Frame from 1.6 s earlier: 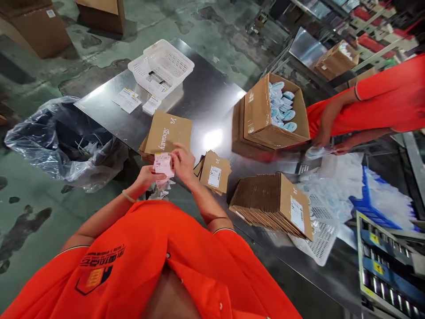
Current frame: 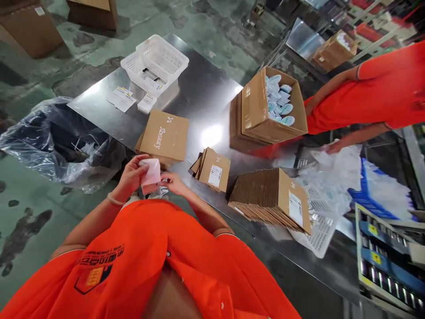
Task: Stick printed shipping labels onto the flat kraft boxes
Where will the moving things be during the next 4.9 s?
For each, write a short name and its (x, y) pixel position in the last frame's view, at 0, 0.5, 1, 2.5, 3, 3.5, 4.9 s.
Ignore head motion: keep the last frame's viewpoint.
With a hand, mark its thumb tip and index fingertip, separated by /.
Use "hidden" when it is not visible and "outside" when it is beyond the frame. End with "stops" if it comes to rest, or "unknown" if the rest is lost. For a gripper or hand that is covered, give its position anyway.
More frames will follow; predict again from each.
strip of printed shipping labels: (150, 175) (152, 177) (162, 168) (144, 171) (147, 176) (151, 178) (164, 165)
flat kraft box: (215, 169) (215, 169) (215, 169) (173, 128) (218, 157) hidden (214, 158)
white printed shipping label: hidden hidden (166, 141) (179, 136) (218, 164) hidden (210, 163)
left hand: (149, 163)/(146, 157) (156, 172)/(152, 164) (166, 177)/(163, 172) (144, 158)/(137, 142) (148, 170)/(146, 160) (154, 180)/(150, 168) (169, 174)/(166, 171)
right hand: (159, 181)/(161, 180) (152, 166)/(153, 164) (173, 133)/(174, 135) (192, 132)/(188, 132) (229, 167)/(228, 163) unknown

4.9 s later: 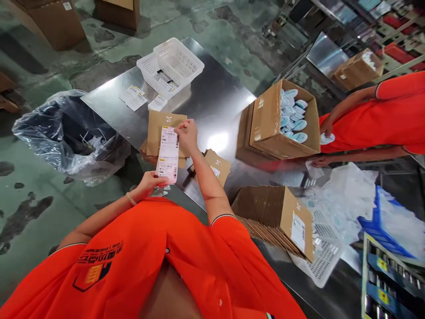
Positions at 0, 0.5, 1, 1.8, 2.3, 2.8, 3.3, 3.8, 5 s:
strip of printed shipping labels: (167, 169) hidden hidden (148, 180) (159, 166) (158, 169) (156, 171) (143, 172) (150, 174)
flat kraft box: (166, 135) (166, 135) (198, 141) (216, 174) (216, 174) (216, 174) (216, 174) hidden hidden
flat kraft box: hidden hidden (168, 139) (168, 139) (168, 139) (168, 139) (195, 148) (217, 176) (217, 176)
white printed shipping label: (169, 142) (171, 135) (199, 149) (215, 178) (215, 178) (215, 178) (215, 178) hidden hidden
white printed shipping label: hidden hidden hidden hidden hidden (168, 146) (195, 155) (214, 184) (214, 184)
right hand: (175, 129)/(175, 131) (157, 137)/(161, 126) (213, 153)/(212, 152) (149, 171)/(152, 167) (172, 156)/(168, 156) (165, 136)/(175, 126) (213, 158)/(212, 156) (148, 180)/(151, 178) (176, 137)/(181, 129)

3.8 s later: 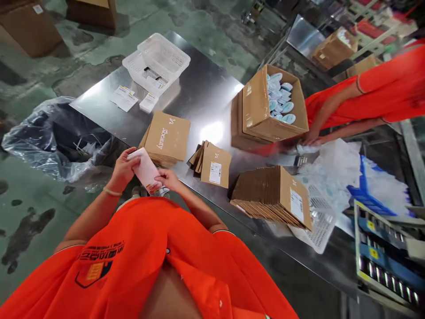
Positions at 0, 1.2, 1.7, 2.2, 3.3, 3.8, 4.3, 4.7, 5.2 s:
strip of printed shipping labels: (145, 169) (152, 171) (155, 164) (155, 166) (143, 175) (141, 168) (144, 173) (155, 161) (141, 171)
flat kraft box: (167, 136) (167, 136) (173, 134) hidden (217, 164) stops
white printed shipping label: hidden (166, 140) (173, 140) hidden (215, 167) stops
left hand: (144, 156)/(137, 150) (155, 176)/(153, 178) (156, 156)/(157, 149) (158, 165)/(156, 164) (147, 181)/(145, 172) (129, 149)/(135, 152) (148, 173)/(147, 161) (157, 174)/(157, 169) (141, 167)/(142, 174)
right hand: (151, 177)/(154, 175) (172, 131)/(176, 123) (191, 139)/(193, 136) unknown

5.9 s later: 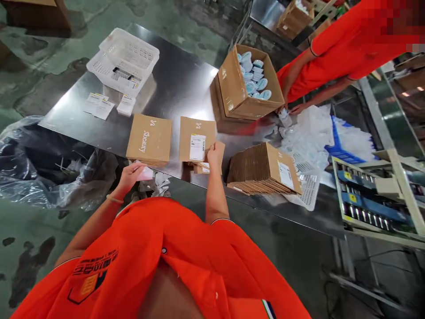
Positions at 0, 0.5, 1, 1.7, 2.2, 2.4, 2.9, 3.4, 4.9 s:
strip of printed shipping labels: (145, 174) (135, 176) (138, 177) (147, 165) (129, 181) (135, 173) (144, 175) (137, 178) (135, 169)
flat kraft box: (197, 140) (206, 153) (206, 153) (206, 153) (206, 153) (206, 153) hidden hidden hidden
flat kraft box: (150, 138) (150, 138) (150, 138) (150, 138) (150, 138) (151, 138) (205, 146) (207, 154) (207, 154)
white printed shipping label: (197, 147) (204, 156) (204, 156) (204, 156) (204, 156) (204, 156) hidden hidden hidden
white printed shipping label: hidden hidden hidden (147, 150) (143, 147) (149, 144) (204, 152) (205, 159) (205, 159)
left hand: (146, 167)/(146, 165) (129, 163)/(123, 160) (142, 177)/(131, 158) (151, 179)/(150, 174) (126, 176)/(134, 181) (133, 163)/(129, 153) (148, 176)/(147, 169) (119, 164)/(121, 161) (134, 164)/(130, 155)
right hand: (210, 144)/(211, 143) (143, 181)/(146, 180) (138, 175)/(142, 171) (156, 144)/(153, 146) (141, 141)/(145, 127) (152, 137)/(159, 129) (215, 149)/(218, 147) (138, 179)/(141, 175) (152, 138)/(158, 130)

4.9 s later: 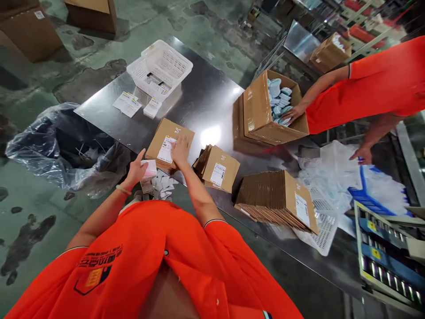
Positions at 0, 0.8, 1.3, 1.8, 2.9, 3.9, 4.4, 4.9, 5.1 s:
strip of printed shipping labels: (149, 170) (150, 178) (150, 181) (159, 174) (156, 178) (159, 177) (163, 169) (145, 182) (152, 174)
flat kraft box: (171, 144) (220, 170) (220, 170) (220, 170) hidden hidden hidden hidden hidden
flat kraft box: hidden (168, 144) (168, 144) (168, 144) (217, 158) (221, 168) stops
white printed shipping label: (167, 150) (216, 174) (216, 174) (216, 174) hidden hidden hidden hidden hidden
white printed shipping label: hidden hidden hidden (167, 150) (215, 165) (220, 173) stops
left hand: (148, 165)/(147, 156) (149, 167)/(142, 157) (156, 180)/(152, 173) (163, 178)/(161, 175) (161, 177)/(160, 173) (163, 179)/(159, 167) (165, 185)/(163, 180) (144, 174)/(144, 179) (150, 164)/(151, 159)
right hand: (170, 144)/(177, 137) (151, 188)/(154, 188) (150, 175)/(151, 174) (176, 143)/(175, 144) (229, 168)/(230, 165) (158, 173)/(160, 170) (171, 156)/(172, 158) (162, 149)/(167, 138) (177, 147)/(183, 140)

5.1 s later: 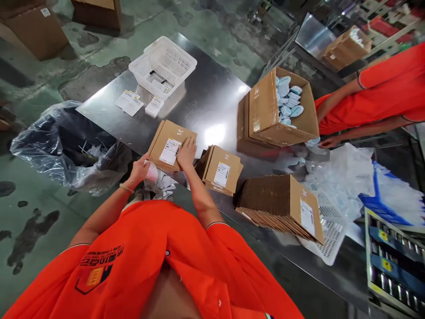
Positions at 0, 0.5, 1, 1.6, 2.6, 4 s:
strip of printed shipping labels: (151, 174) (155, 174) (149, 179) (157, 178) (144, 183) (148, 180)
flat kraft box: (173, 146) (222, 164) (223, 169) (223, 169) (223, 169) hidden
white printed shipping label: (170, 152) (220, 171) (221, 173) (221, 173) (221, 173) hidden
white printed shipping label: hidden hidden hidden hidden (166, 152) (221, 175)
left hand: (150, 164)/(151, 159) (161, 178)/(158, 170) (138, 165)/(138, 163) (162, 178)/(159, 169) (144, 183)/(143, 187) (138, 162)/(138, 161)
right hand: (178, 147)/(185, 140) (232, 168)/(238, 166) (149, 177)/(152, 171) (162, 174)/(157, 175) (174, 141)/(183, 132) (150, 177)/(150, 170)

